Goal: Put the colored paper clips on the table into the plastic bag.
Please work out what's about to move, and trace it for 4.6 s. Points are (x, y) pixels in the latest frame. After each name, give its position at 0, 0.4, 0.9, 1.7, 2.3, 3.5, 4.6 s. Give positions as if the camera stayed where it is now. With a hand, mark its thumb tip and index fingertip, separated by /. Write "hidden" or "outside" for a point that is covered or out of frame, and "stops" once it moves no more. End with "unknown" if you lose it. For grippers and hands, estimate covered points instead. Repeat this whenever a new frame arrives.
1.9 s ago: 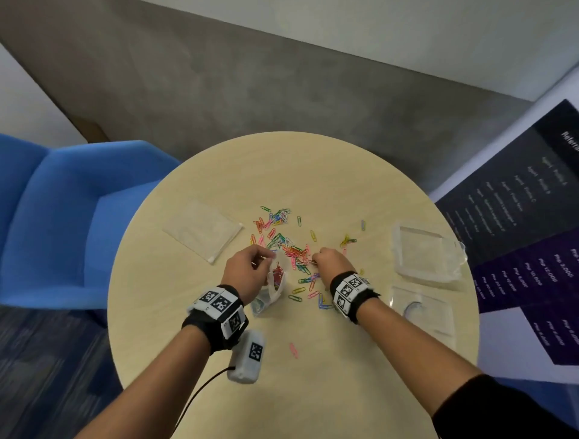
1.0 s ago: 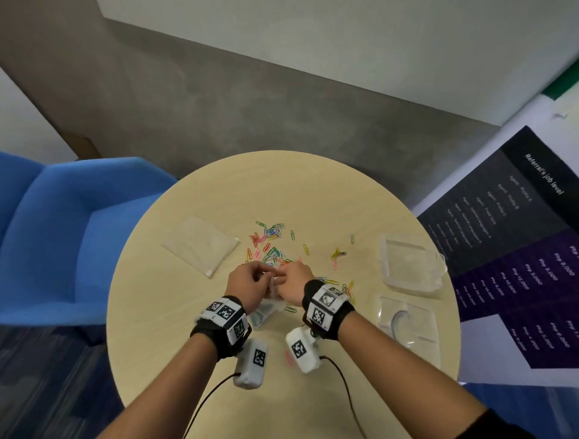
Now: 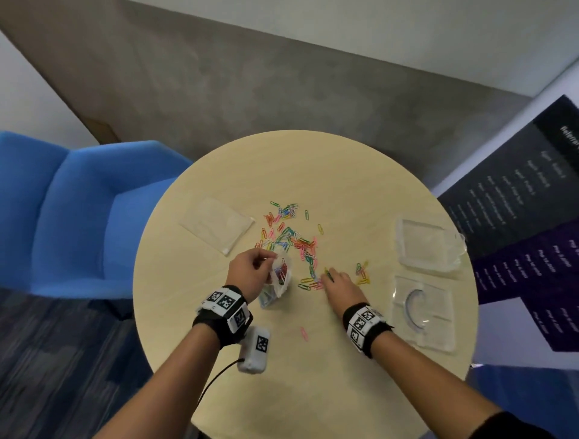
clear zip bag for paper clips: (277, 281) (279, 282) (274, 290) (226, 279) (210, 285) (235, 285) (231, 276)
colored paper clips: (295, 244) (299, 248) (290, 238) (286, 239) (303, 250) (304, 252) (299, 279)
left hand: (269, 258)/(275, 259) (273, 259)/(279, 258) (277, 258)/(282, 259) (214, 256)/(222, 257) (201, 260)/(209, 259) (231, 255)/(241, 252) (220, 248)/(227, 246)
right hand: (332, 287)/(324, 272) (334, 274)/(337, 269) (281, 269)/(279, 265) (287, 211)/(291, 197) (258, 250)/(258, 234) (237, 266)/(236, 259) (290, 257)/(283, 237)

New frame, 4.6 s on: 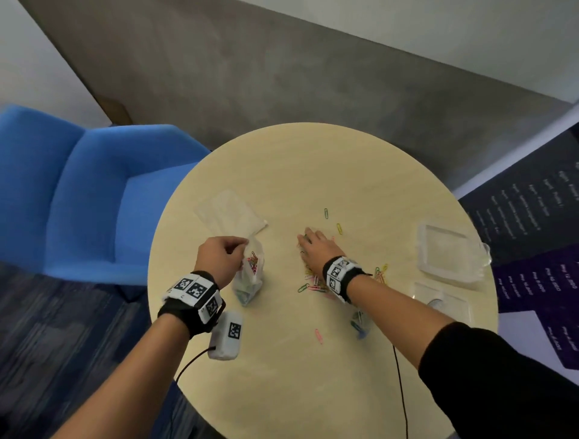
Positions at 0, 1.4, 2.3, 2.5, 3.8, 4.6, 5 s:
clear zip bag for paper clips: (250, 273) (278, 267) (283, 270) (288, 271) (273, 275) (276, 278) (286, 279)
colored paper clips: (316, 280) (320, 269) (315, 277) (325, 280) (302, 276) (334, 288) (329, 286)
left hand: (240, 245)/(247, 242) (274, 240)/(281, 240) (279, 248)/(286, 247) (285, 247)/(290, 247) (265, 250)/(271, 248) (272, 256)/(277, 254) (283, 260)/(286, 257)
right hand: (308, 256)/(302, 235) (306, 234)/(297, 232) (328, 273)/(322, 269) (336, 273)/(335, 266) (306, 267)/(306, 246) (343, 279)/(363, 259) (346, 292)/(338, 287)

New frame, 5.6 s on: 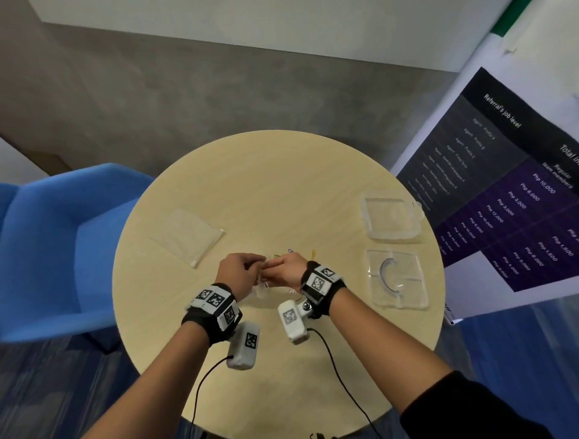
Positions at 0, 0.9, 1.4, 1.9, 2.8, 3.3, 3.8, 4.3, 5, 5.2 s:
clear zip bag for paper clips: (261, 285) (242, 283) (251, 283) (262, 282) (259, 282) (259, 284) (260, 287) (261, 288) (258, 285) (253, 286)
colored paper clips: (268, 274) (320, 271) (302, 286) (283, 272) (304, 299) (304, 302) (296, 303) (289, 287) (293, 305) (293, 305)
left hand: (258, 261)/(264, 259) (228, 268)/(236, 263) (241, 267)/(248, 263) (256, 263)/(261, 260) (248, 265)/(257, 260) (250, 266)/(258, 263) (249, 272)/(258, 268) (251, 273)/(260, 269) (246, 270)/(254, 267) (242, 270)/(250, 266)
right hand: (260, 274)/(258, 271) (272, 266)/(280, 246) (306, 294)/(296, 288) (281, 268)/(280, 264) (325, 296)/(311, 271) (293, 323)/(321, 275) (293, 300)/(297, 297) (286, 273)/(283, 273) (288, 266)/(284, 260) (311, 280)/(325, 269)

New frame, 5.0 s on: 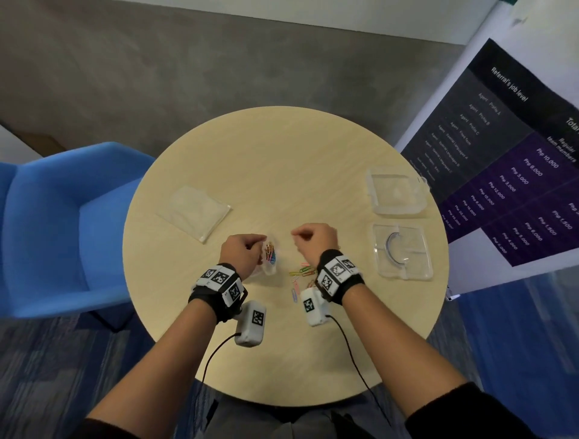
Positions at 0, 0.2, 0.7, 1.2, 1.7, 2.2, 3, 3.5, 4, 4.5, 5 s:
colored paper clips: (301, 276) (301, 276) (289, 290) (312, 282) (269, 252) (316, 265) (303, 297) (309, 254) (265, 252) stops
right hand: (298, 238)/(294, 233) (319, 254)/(332, 244) (309, 309)/(298, 293) (313, 251)/(314, 251) (271, 253)/(269, 244) (312, 308)/(305, 292) (335, 323)/(324, 313) (305, 257)/(309, 254) (269, 256)/(262, 245) (287, 314)/(277, 288) (307, 306)/(304, 285)

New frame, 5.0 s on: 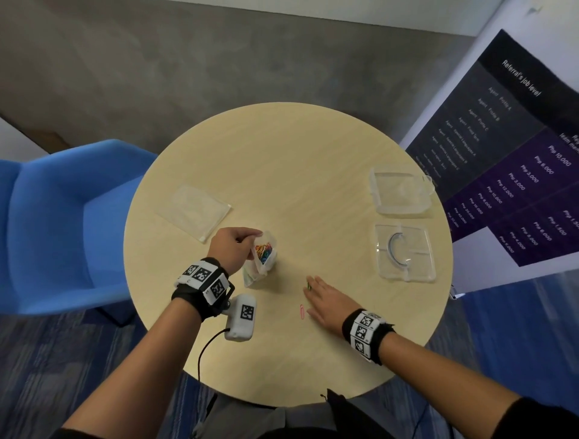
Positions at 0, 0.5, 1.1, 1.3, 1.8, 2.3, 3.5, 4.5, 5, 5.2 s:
clear zip bag for paper clips: (261, 258) (261, 261) (261, 267) (261, 267) (264, 267) (262, 269) (260, 273) stops
colored paper clips: (263, 253) (264, 255) (266, 262) (266, 262) (269, 262) (267, 265) (265, 270) (267, 273) (265, 269) (264, 267)
left hand: (249, 236)/(262, 236) (248, 243)/(259, 240) (253, 249)/(264, 249) (251, 249)/(263, 249) (255, 249)/(266, 248) (251, 252)/(263, 251) (250, 256)/(263, 255) (254, 259)/(266, 259) (256, 255)/(266, 255) (255, 255)/(265, 254)
right hand: (307, 307)/(305, 286) (294, 312)/(308, 287) (305, 284)/(300, 284) (317, 268)/(317, 266) (338, 266)/(340, 276) (321, 281)/(322, 282) (299, 310)/(308, 314) (293, 301)/(299, 307) (261, 264)/(263, 265) (266, 263)/(263, 257)

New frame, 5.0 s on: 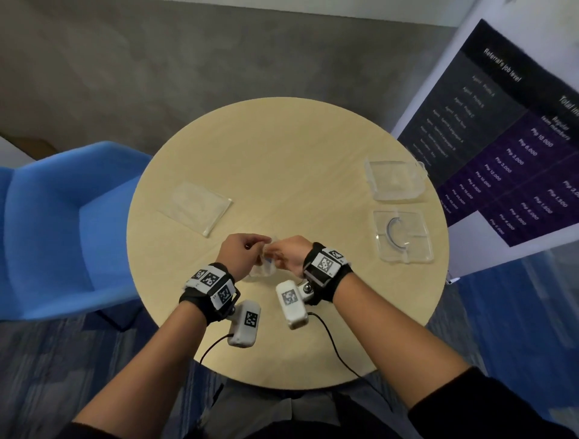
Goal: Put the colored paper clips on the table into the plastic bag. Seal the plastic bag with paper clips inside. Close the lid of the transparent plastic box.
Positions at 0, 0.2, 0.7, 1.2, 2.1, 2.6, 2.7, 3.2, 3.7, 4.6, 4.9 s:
clear zip bag for paper clips: (265, 262) (262, 260) (263, 251) (271, 243) (282, 237) (279, 237) (276, 246) stops
empty clear zip bag: (197, 208) (197, 208) (197, 208) (197, 208) (197, 208) (197, 208) (197, 208) (199, 200) (197, 205) (336, 236) (329, 247)
transparent plastic box: (395, 180) (395, 180) (395, 180) (395, 180) (395, 180) (395, 180) (395, 180) (395, 180) (380, 169) (332, 249) (330, 251)
colored paper clips: (273, 255) (271, 253) (267, 247) (272, 246) (283, 241) (280, 241) (276, 256) stops
left hand: (261, 243)/(271, 243) (260, 243)/(270, 241) (260, 233)/(272, 238) (264, 251)/(262, 245) (271, 232)/(270, 235) (252, 223)/(253, 227) (249, 221)/(250, 226) (220, 220)/(212, 218) (208, 220)/(205, 224) (334, 261)/(328, 247) (320, 250)/(321, 247)
right hand: (267, 252)/(269, 252) (271, 251)/(267, 246) (276, 245)/(279, 241) (292, 241)/(293, 239) (276, 231)/(278, 230) (299, 226)/(297, 228) (296, 228)/(294, 230) (336, 203)/(336, 199) (365, 184)/(364, 189) (354, 261)/(351, 231) (349, 244)/(344, 241)

